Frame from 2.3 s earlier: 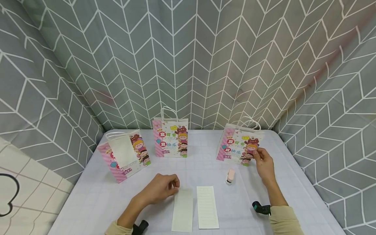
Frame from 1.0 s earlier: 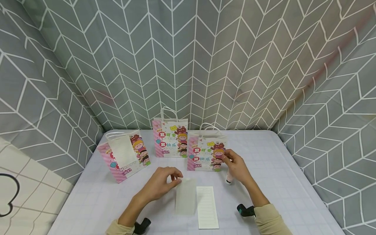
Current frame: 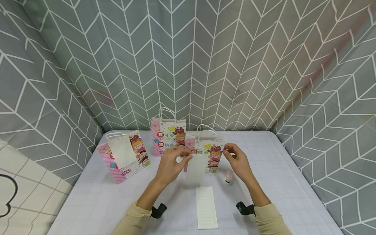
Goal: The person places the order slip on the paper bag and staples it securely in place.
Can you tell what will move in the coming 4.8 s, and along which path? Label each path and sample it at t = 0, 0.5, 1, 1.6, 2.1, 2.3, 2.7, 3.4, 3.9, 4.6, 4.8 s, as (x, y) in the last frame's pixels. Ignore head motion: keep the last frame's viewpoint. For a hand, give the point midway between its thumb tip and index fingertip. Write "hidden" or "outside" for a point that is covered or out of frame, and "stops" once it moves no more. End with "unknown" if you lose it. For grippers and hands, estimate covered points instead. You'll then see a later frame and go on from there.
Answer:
white order slip: (196, 169) (201, 155) (203, 153) stops
left hand: (190, 157) (194, 147) (196, 143) stops
right hand: (223, 150) (224, 143) (212, 142) (211, 142) (211, 142) (211, 142) (214, 140) (228, 166) (227, 174) (224, 175) (224, 175)

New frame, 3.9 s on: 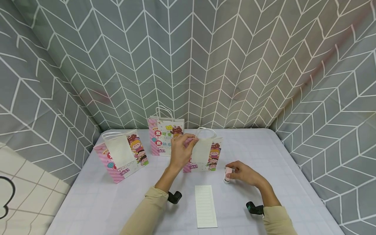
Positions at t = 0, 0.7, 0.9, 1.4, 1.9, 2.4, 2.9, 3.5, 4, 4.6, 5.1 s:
small pink stapler: (228, 174) (226, 173) (226, 173) (228, 155) (229, 137) (232, 129) (220, 124) (206, 133) (204, 135) stops
right hand: (226, 172) (223, 174) (223, 174) (224, 155) (227, 136) (230, 128) (219, 124) (203, 132) (203, 134) stops

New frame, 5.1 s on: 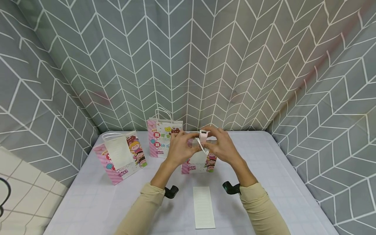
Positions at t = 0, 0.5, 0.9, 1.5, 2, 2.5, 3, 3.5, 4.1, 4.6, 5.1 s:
small pink stapler: (203, 136) (204, 137) (204, 137) (204, 137) (204, 137) (204, 137) (205, 137) (205, 137) (205, 136) (216, 130) (228, 132)
left hand: (201, 142) (200, 142) (201, 142) (199, 142) (198, 141) (198, 142) (200, 142) (203, 143) (199, 142) (188, 143) (183, 149)
right hand: (201, 138) (201, 138) (202, 140) (202, 140) (202, 140) (203, 141) (203, 140) (202, 140) (203, 137) (213, 131) (225, 133)

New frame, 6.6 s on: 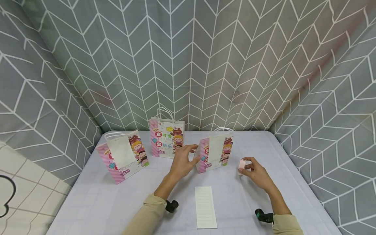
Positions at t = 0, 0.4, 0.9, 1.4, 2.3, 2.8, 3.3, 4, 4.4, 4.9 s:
pink cartoon paper bag: (214, 153) (220, 150) (224, 148) stops
pink cartoon paper bag: (167, 138) (167, 138) (167, 138) (167, 138) (167, 138) (167, 138) (167, 138) (168, 138) (169, 138) (174, 139)
white order slip: (216, 148) (221, 146) (225, 144) stops
small pink stapler: (242, 166) (245, 168) (248, 169) stops
left hand: (198, 153) (203, 152) (207, 151) (208, 151) (191, 151) (173, 144) (162, 138) (157, 137) stops
right hand: (241, 166) (244, 168) (248, 167) (251, 168) (249, 162) (236, 163) (224, 172) (211, 184) (209, 188) (208, 190)

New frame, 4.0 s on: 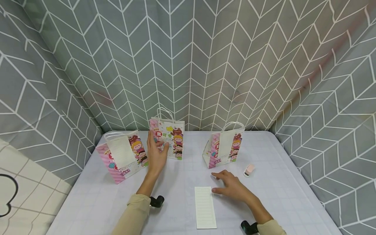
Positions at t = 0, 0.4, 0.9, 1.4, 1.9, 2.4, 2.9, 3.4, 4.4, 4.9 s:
pink cartoon paper bag: (167, 138) (169, 138) (174, 139) (176, 141) (178, 142) (178, 142) (178, 144) (177, 148) (179, 153) (182, 156)
white order slip: (206, 207) (206, 207) (206, 207) (206, 207) (205, 204) (207, 202) (209, 202) (210, 204) (207, 197) (206, 186)
left hand: (157, 137) (157, 137) (159, 137) (159, 137) (158, 137) (160, 137) (159, 138) (157, 140) (158, 143) (161, 146)
right hand: (211, 184) (209, 188) (208, 190) (207, 194) (207, 192) (208, 194) (209, 194) (210, 197) (207, 189) (207, 177)

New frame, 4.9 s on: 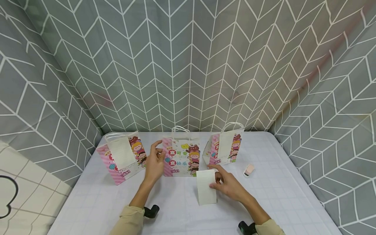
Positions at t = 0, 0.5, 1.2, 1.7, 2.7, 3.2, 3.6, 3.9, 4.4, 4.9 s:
pink cartoon paper bag: (182, 157) (187, 160) (194, 164) stops
white order slip: (206, 187) (203, 173) (201, 168) (199, 166) (197, 166) (197, 165) (197, 163) stops
left hand: (161, 146) (167, 149) (176, 153) (177, 155) (191, 148) (191, 149) stops
right hand: (207, 177) (207, 174) (204, 168) (203, 167) (201, 166) (201, 164) (202, 162) (208, 151) (203, 151) (203, 151)

